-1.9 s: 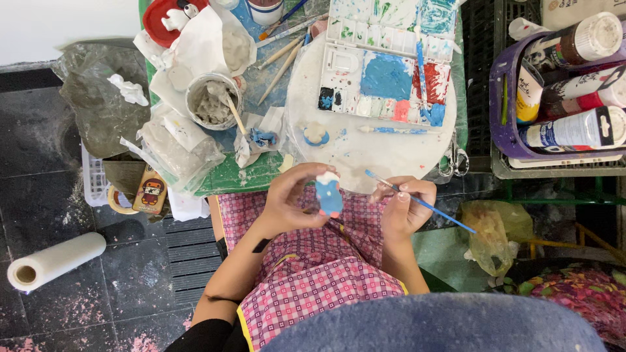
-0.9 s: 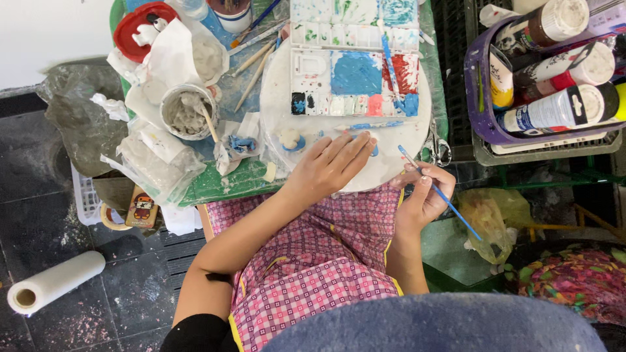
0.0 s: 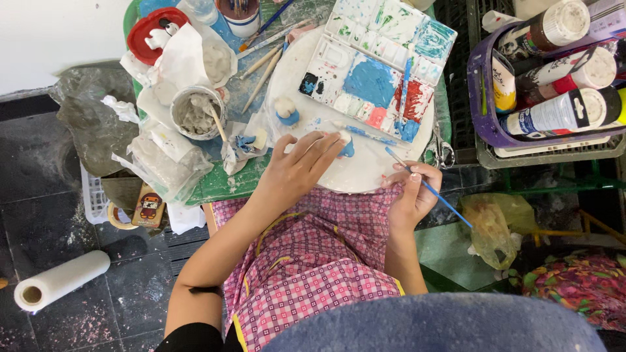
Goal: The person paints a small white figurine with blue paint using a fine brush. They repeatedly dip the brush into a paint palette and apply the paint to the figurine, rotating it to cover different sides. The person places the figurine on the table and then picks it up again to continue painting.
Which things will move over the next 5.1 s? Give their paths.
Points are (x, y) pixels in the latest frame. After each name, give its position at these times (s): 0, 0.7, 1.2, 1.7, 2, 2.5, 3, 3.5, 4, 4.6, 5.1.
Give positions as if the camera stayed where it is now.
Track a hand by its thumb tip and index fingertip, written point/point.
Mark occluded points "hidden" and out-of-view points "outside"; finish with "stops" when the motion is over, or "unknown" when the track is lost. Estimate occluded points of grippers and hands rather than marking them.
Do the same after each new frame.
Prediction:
blue and white figurine with pink feet: (344, 145) (336, 155) stops
fine blue paintbrush: (429, 188) (410, 186) (418, 172) (368, 144) (340, 123) outside outside outside outside outside outside
left hand: (320, 163)/(340, 138) (268, 185)/(261, 188) (214, 193)/(220, 194) (223, 193)/(221, 188) (228, 194)/(219, 193) (199, 195)/(189, 200) (154, 211)/(157, 212) (186, 199)/(175, 199) (208, 204)/(196, 208) (251, 195)/(249, 187) (277, 186)/(269, 182)
right hand: (417, 173)/(415, 170) (403, 177)/(403, 174) (416, 161)/(412, 159) (374, 131)/(379, 127) (359, 110)/(356, 105) outside outside outside outside (322, 25)/outside (415, 159)/(413, 150)

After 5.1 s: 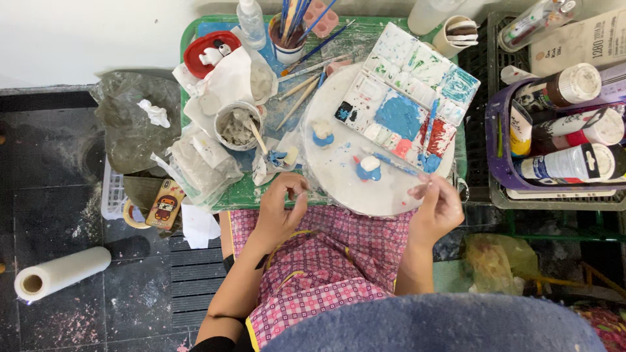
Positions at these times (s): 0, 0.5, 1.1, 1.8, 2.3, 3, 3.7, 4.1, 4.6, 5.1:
left hand: (305, 194)/(299, 190) (304, 196)/(302, 201) (317, 202)/(312, 200) (293, 195)/(293, 194) (262, 193)/(264, 189) (261, 194)/(250, 192) (243, 192)/(240, 182) (235, 188)/(230, 177) (217, 182)/(209, 174) (218, 183)/(209, 174)
right hand: (434, 184)/(433, 176) (424, 196)/(424, 189) (420, 198)/(418, 193) (417, 197)/(416, 190) (419, 191)/(418, 185) (422, 188)/(420, 183) (326, 8)/(335, 6) outside outside outside

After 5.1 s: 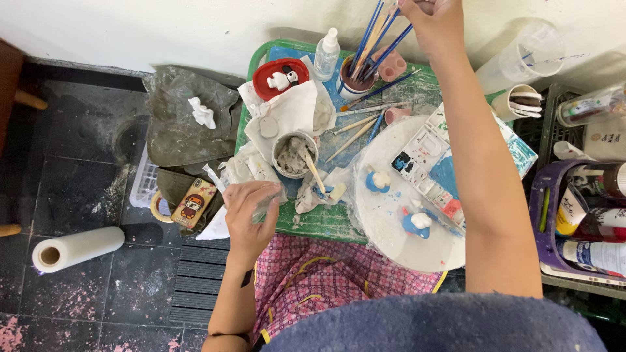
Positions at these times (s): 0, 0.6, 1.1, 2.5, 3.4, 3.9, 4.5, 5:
blue-handled paintbrush: hidden hidden hidden (393, 38) (390, 40) (393, 38) (387, 44) (384, 55)
left hand: (277, 198)/(275, 189) (274, 201)/(272, 191) (273, 203)/(270, 194) (287, 206)/(287, 198) (292, 206)/(293, 197) stops
right hand: (402, 1)/outside (376, 33)/(383, 28) (409, 3)/(408, 7) (416, 1)/outside (419, 5)/outside (412, 11)/(415, 8) (398, 25)/(407, 22) (386, 37)/(388, 42)

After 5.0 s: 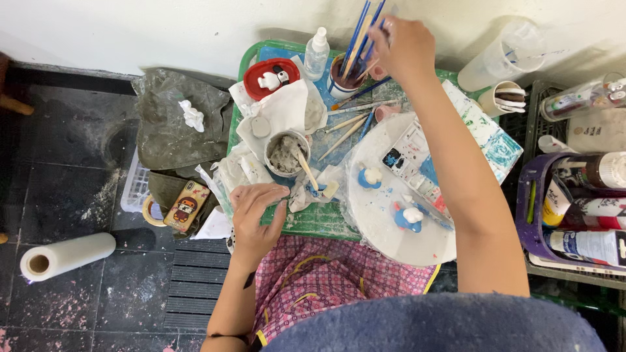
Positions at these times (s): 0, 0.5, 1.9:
blue-handled paintbrush: (370, 49) (404, 33) (373, 68)
left hand: (284, 201)/(284, 192) (286, 200)/(286, 192) (331, 199)/(336, 193)
right hand: (370, 30)/(373, 36) (428, 7)/(422, 16) (378, 60)/(373, 62)

